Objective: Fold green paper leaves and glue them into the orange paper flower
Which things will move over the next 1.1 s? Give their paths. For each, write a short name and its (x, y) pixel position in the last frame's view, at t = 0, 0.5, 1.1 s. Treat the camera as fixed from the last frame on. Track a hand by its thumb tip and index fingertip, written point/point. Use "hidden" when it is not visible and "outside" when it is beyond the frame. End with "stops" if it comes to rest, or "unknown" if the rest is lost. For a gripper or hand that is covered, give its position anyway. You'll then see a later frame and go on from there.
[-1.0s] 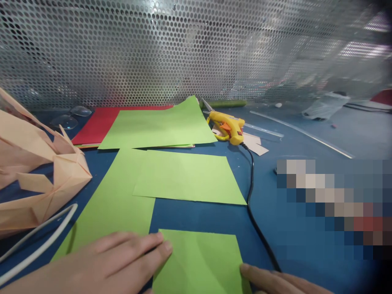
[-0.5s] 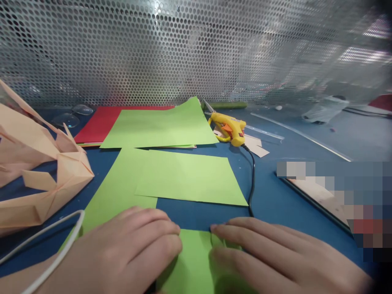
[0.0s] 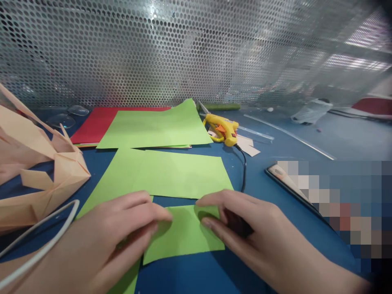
small green paper square: (184, 233) (198, 228) (194, 259)
left hand: (155, 224)/(173, 228) (164, 232)/(172, 204) (151, 232)/(156, 255)
right hand: (211, 214)/(198, 218) (201, 245)/(187, 226) (226, 234)/(202, 247)

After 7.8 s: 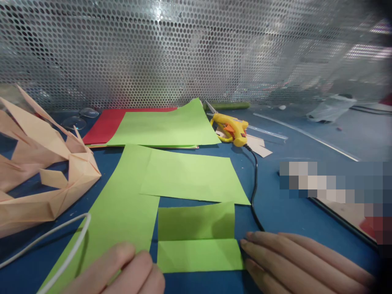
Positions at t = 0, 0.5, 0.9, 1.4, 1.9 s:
small green paper square: (197, 240) (193, 245) (202, 246) (196, 252) (198, 261)

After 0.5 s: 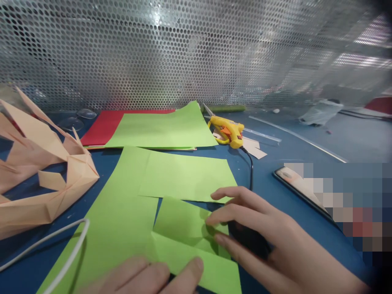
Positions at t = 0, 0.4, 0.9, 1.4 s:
small green paper square: (191, 247) (200, 247) (194, 254) (196, 262)
right hand: (223, 225)/(207, 232) (235, 240)/(204, 252) (216, 259)/(203, 276) (206, 273)/outside

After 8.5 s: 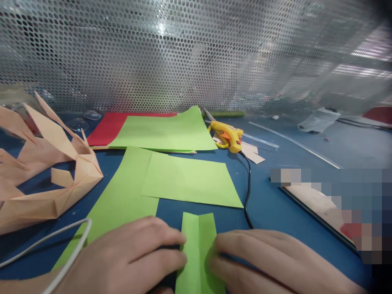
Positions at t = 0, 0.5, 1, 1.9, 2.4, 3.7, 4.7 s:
small green paper square: (198, 255) (195, 260) (194, 260) (201, 284) (199, 282) (198, 287) (196, 285)
left hand: (182, 282)/(186, 264) (171, 264)/(185, 252) (163, 265)/(188, 247) (166, 288)/(200, 264) outside outside/(190, 276) outside/(203, 286)

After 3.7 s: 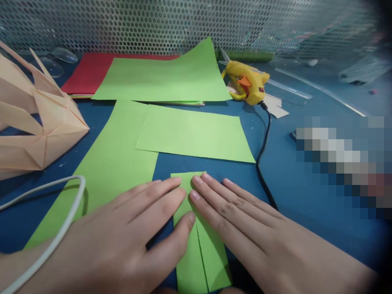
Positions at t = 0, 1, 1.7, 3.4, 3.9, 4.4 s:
small green paper square: (197, 230) (195, 228) (197, 227) (195, 230) (195, 230) (191, 235)
left hand: (179, 270)/(189, 220) (179, 243)/(202, 229) (165, 275)/(215, 231) (181, 263)/(211, 241) (172, 257)/(189, 243) (172, 254)/(175, 266)
right hand: (204, 283)/(183, 200) (204, 270)/(184, 199) (209, 276)/(186, 199) (209, 277)/(214, 266) (209, 288)/(212, 272) (213, 262)/(199, 253)

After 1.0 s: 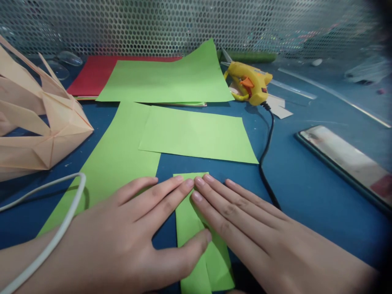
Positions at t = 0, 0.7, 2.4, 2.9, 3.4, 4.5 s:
small green paper square: (197, 229) (199, 228) (197, 230) (197, 231) (193, 236) (194, 222)
left hand: (181, 244)/(204, 229) (167, 275)/(217, 232) (183, 263)/(213, 242) (175, 257)/(191, 244) (175, 254)/(178, 266) (180, 240)/(164, 244)
right hand: (206, 271)/(186, 199) (211, 277)/(188, 199) (212, 278)/(216, 267) (212, 289)/(214, 273) (215, 262)/(202, 254) (218, 241)/(208, 219)

